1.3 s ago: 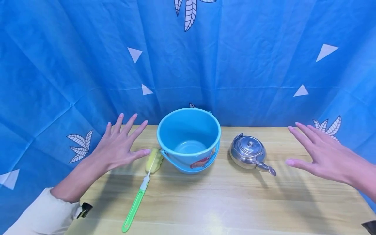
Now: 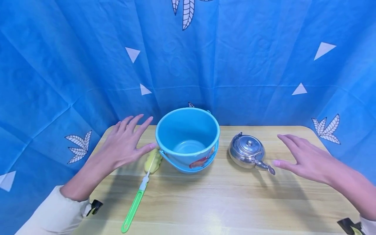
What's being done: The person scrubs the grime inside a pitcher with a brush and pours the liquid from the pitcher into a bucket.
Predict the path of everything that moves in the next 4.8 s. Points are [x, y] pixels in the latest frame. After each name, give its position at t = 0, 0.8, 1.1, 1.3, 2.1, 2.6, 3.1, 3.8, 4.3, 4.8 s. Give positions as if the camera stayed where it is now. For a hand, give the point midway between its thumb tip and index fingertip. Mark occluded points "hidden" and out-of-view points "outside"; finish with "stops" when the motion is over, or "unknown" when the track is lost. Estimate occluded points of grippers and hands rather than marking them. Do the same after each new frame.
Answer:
left hand: [150, 132] [158, 129] [161, 128] [164, 127] [175, 126] [180, 127] [187, 128] [195, 130] [201, 132] [208, 134]
right hand: [275, 149] [270, 152] [269, 154] [267, 155] [264, 158] [260, 159] [259, 159] [258, 156] stops

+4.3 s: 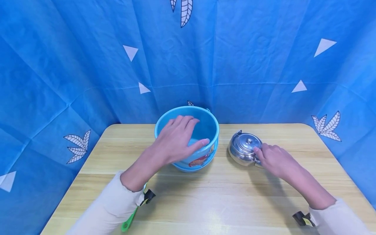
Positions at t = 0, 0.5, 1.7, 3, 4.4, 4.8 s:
left hand: [201, 131] [207, 133] [222, 137] [234, 148] [228, 149] [228, 148]

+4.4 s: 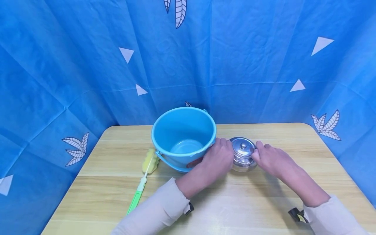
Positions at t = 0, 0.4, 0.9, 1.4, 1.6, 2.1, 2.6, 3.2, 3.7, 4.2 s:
stainless steel teapot: [242, 155] [242, 155] [243, 156] [243, 157] [243, 156] [242, 158] [242, 160] [241, 163] [239, 167] [238, 170]
round steel teapot lid: [242, 147] [242, 147] [244, 148] [244, 149] [243, 149] [243, 150] [243, 152] [242, 155] [240, 159] [239, 162]
left hand: [225, 150] [226, 149] [226, 151] [227, 152] [227, 152] [226, 155] [225, 158] [225, 163] [223, 168] [221, 173]
right hand: [257, 154] [256, 154] [257, 155] [258, 158] [259, 159] [257, 160] [257, 160] [255, 164] [255, 168] [252, 171]

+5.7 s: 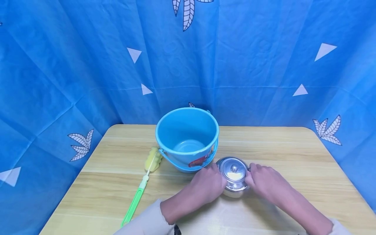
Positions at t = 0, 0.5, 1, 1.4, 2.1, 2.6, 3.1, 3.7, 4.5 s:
round steel teapot lid: [234, 170] [232, 172] [230, 175] stops
right hand: [248, 177] [247, 179] [245, 181] [245, 183] [242, 180] [240, 169] [234, 169] [228, 172] [226, 175]

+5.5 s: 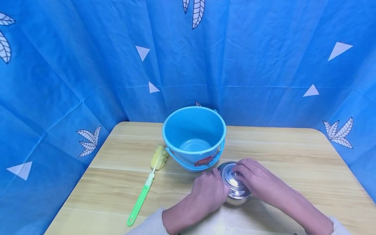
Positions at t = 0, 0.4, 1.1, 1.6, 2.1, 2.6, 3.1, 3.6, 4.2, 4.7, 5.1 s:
round steel teapot lid: [235, 176] [235, 176] [237, 174] [239, 170] [242, 166] [245, 163] [247, 160] [251, 159] [254, 158] [254, 160] [255, 161]
right hand: [234, 175] [233, 175] [235, 173] [238, 170] [240, 166] [243, 162] [245, 160] [249, 157] [252, 157] [253, 159] [254, 160]

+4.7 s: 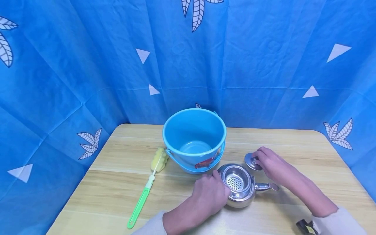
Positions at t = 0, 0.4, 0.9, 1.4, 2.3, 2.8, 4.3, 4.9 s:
right hand: [253, 161] [254, 162] [256, 164] [256, 165] [254, 164] [251, 164] [237, 168] [236, 170]

